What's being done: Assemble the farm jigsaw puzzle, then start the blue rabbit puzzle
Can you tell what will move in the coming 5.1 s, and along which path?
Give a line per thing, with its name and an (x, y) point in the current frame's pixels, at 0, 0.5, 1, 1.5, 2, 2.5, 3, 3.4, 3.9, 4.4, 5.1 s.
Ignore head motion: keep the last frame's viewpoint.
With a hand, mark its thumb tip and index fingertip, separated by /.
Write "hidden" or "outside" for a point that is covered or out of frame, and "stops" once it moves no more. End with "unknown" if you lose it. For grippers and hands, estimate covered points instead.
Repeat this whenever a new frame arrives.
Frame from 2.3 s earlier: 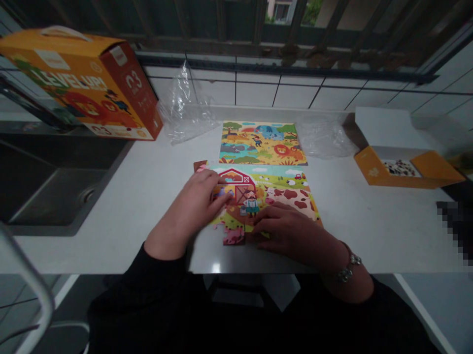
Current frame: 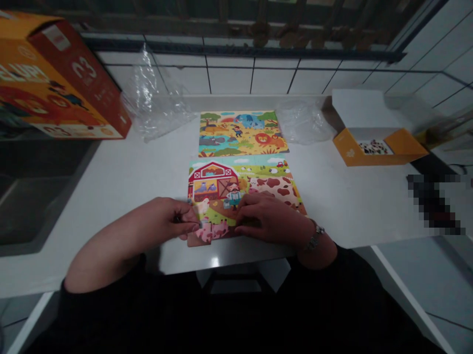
left hand: (197, 231)/(189, 238) (193, 228)/(185, 234) (194, 226)/(183, 226) (207, 233)/(196, 231) (205, 239)/(204, 232) (205, 243)/(213, 217) (204, 237)/(215, 209) (206, 237)/(217, 218) (211, 235)/(218, 218) unknown
right hand: (238, 230)/(240, 228) (237, 232)/(241, 228) (236, 232)/(241, 229) (237, 232)/(240, 228) (236, 232)/(240, 228) (236, 232)/(241, 228) (237, 231)/(240, 228) (236, 232)/(240, 228) (236, 232)/(240, 229) (236, 230)/(239, 227) (292, 148)/(289, 141)

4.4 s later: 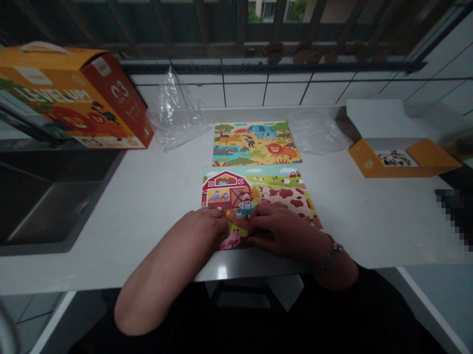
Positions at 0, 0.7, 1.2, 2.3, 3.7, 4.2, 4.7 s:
farm jigsaw puzzle: (256, 203) (253, 205) (252, 205) (212, 213) (190, 192) (204, 159) (212, 146)
safari jigsaw puzzle: (254, 143) (254, 143) (254, 143) (254, 143) (291, 143) (300, 143) (300, 143)
clear plastic bag: (318, 134) (317, 127) (365, 99) (402, 136) stops
right hand: (249, 241)/(252, 237) (306, 159)/(303, 151) (357, 132)/(360, 115) (303, 140)/(309, 121) (262, 164)/(252, 157) (271, 164)/(259, 157) (274, 167)/(261, 160)

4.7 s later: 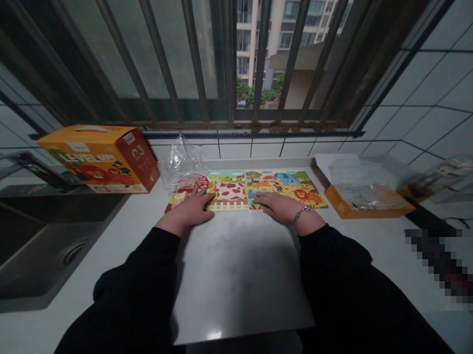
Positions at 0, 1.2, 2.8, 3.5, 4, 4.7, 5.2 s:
clear plastic bag: (362, 187) (358, 186) (281, 179) stops
left hand: (211, 213)/(214, 194) (225, 214)/(230, 210) (240, 218)/(247, 215) (355, 219)/(350, 203) (354, 207)/(350, 198) (350, 207)/(338, 197) (346, 209)/(337, 199)
right hand: (263, 210)/(252, 203) (322, 184)/(328, 190) (334, 198)/(347, 198) (339, 200)/(346, 199) (337, 195)/(338, 203) (345, 204)/(344, 203) (343, 203)/(344, 203)

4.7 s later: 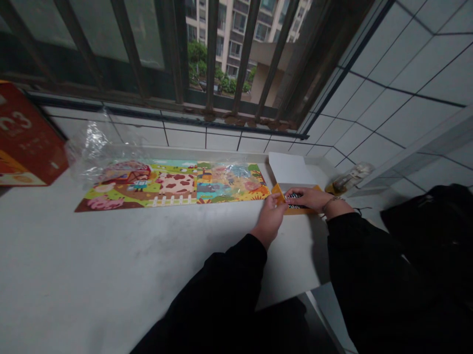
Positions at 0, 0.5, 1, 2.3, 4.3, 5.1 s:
small orange box with white lid: (296, 189) (297, 188) (296, 188) (306, 179) (295, 188) (295, 188)
stack of blue puzzle pieces: (296, 200) (294, 199) (291, 198) (395, 196) (304, 192) (298, 186)
left hand: (289, 204)/(281, 194) (286, 206)/(281, 197) (289, 207)/(283, 197) (285, 203)/(273, 188) (189, 195)/(193, 203) (191, 197)/(194, 207)
right hand: (285, 202)/(286, 200) (285, 201)/(286, 200) (285, 206)/(286, 197) (360, 192)/(383, 187) (291, 189)/(300, 192) (287, 185)/(294, 191)

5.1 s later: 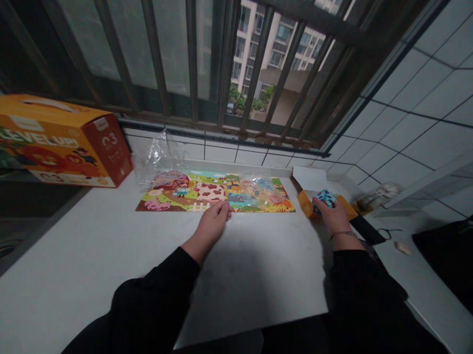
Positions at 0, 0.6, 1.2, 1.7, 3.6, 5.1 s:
stack of blue puzzle pieces: (324, 201) (225, 217) (229, 218) (228, 221) (220, 238) (216, 242)
left hand: (229, 203)/(229, 213) (216, 196)/(223, 201) (225, 201)/(229, 203) (222, 200)/(228, 201) (221, 255)/(226, 229) (222, 255)/(222, 230)
right hand: (314, 199)/(320, 205) (217, 224)/(219, 207) (221, 233)/(224, 200) (218, 239)/(223, 200) unknown

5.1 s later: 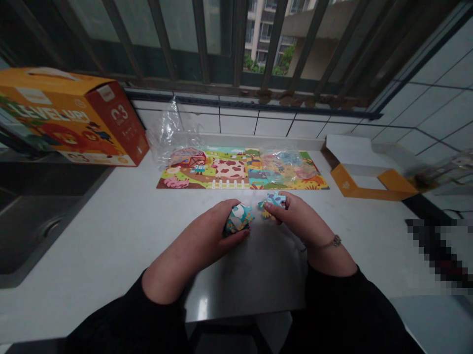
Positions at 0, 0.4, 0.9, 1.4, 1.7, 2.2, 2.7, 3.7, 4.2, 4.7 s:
orange and teal puzzle piece: (265, 208) (293, 193) stops
blue patterned puzzle piece: (276, 201) (297, 198) (312, 194) (316, 199) (313, 196) (321, 198) stops
white and teal puzzle piece: hidden hidden hidden hidden hidden (255, 206) (270, 200) (266, 194) stops
yellow and teal puzzle piece: hidden hidden hidden hidden hidden hidden hidden (245, 218) (266, 205) (284, 203)
left hand: (246, 233)/(244, 206) (246, 232)/(243, 205) (246, 232)/(242, 206) (245, 232)/(242, 206) (245, 232)/(242, 206) (245, 235)/(246, 211) (246, 234)/(245, 212) (247, 234)/(245, 216) (246, 234)/(248, 214) (246, 234)/(249, 213)
right hand: (265, 205)/(272, 207) (291, 201)/(296, 197) (301, 197)/(302, 197) (308, 203)/(310, 199) (303, 197)/(304, 193) (250, 213)/(253, 202) (265, 203)/(268, 196) (253, 209)/(254, 206) (265, 204)/(270, 201) (269, 205)/(269, 197)

